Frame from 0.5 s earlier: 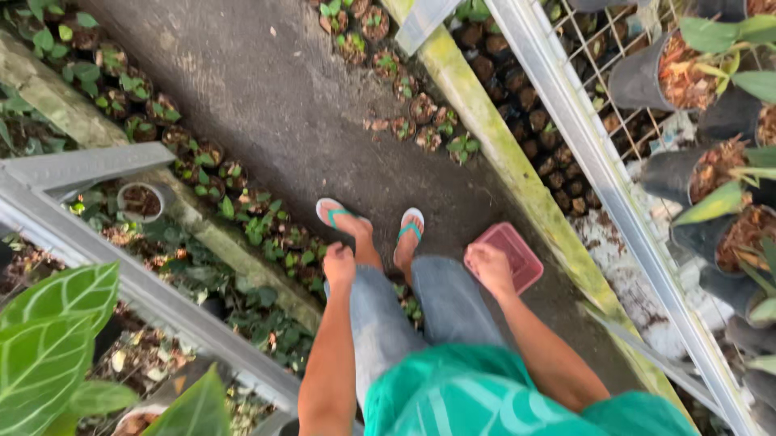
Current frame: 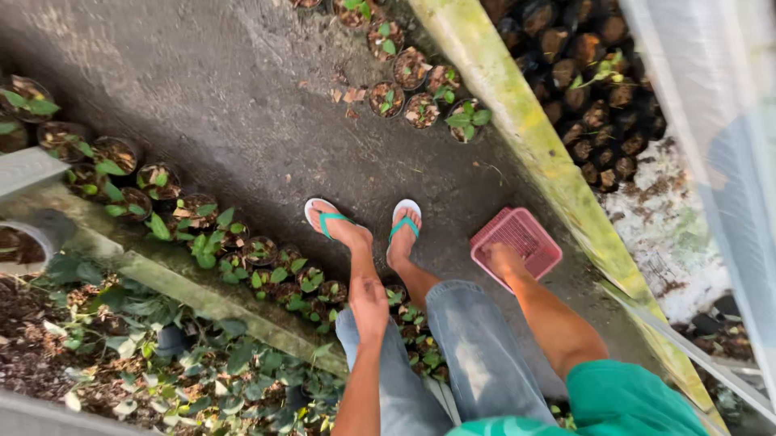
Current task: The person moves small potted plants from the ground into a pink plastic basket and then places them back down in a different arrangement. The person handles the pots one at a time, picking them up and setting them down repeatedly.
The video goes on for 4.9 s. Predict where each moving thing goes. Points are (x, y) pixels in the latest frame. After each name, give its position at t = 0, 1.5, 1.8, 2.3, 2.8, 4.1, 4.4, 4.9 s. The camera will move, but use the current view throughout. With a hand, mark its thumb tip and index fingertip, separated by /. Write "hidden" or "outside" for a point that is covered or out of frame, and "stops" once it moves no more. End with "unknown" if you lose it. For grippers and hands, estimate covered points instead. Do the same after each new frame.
pink plastic basket: (517, 249) (490, 256) stops
small black pot with seedling: (386, 99) (386, 99) (386, 99) (335, 157) (314, 217) (364, 293) (362, 299) (367, 300)
left hand: (378, 288)/(369, 282) (364, 243)/(356, 232) (364, 246)/(355, 236) (388, 278)/(375, 269) (401, 306)/(384, 294) (396, 308)/(380, 301) (400, 313)/(384, 305) (407, 302)/(392, 293)
right hand: (483, 258)/(480, 252) (393, 119)/(387, 122) (384, 125)/(381, 125) (347, 162)/(347, 168) (324, 218)/(330, 224) (366, 283)/(368, 281) (366, 289)/(361, 285) (364, 263)/(356, 256)

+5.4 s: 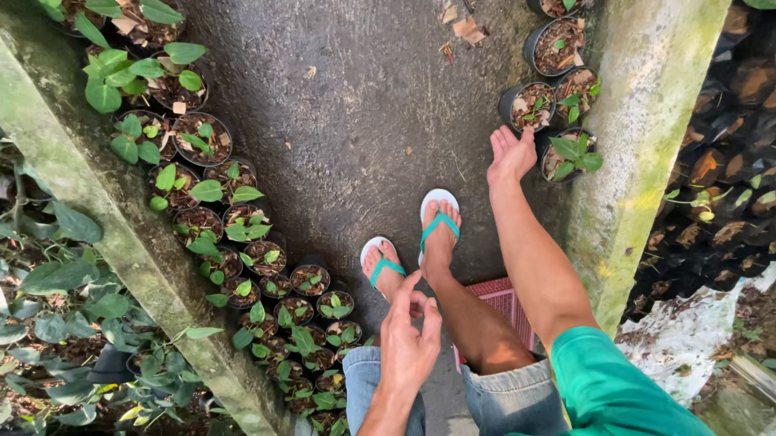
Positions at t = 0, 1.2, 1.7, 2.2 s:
pink plastic basket: (500, 315) (500, 315) (500, 315) (514, 325)
small black pot with seedling: (529, 107) (553, 199) (575, 191) (575, 191)
left hand: (431, 303)/(417, 273) (457, 296)/(448, 270) stops
right hand: (531, 129)/(519, 128) (545, 214)/(534, 210) (548, 210)/(540, 205) (500, 290)/(492, 283)

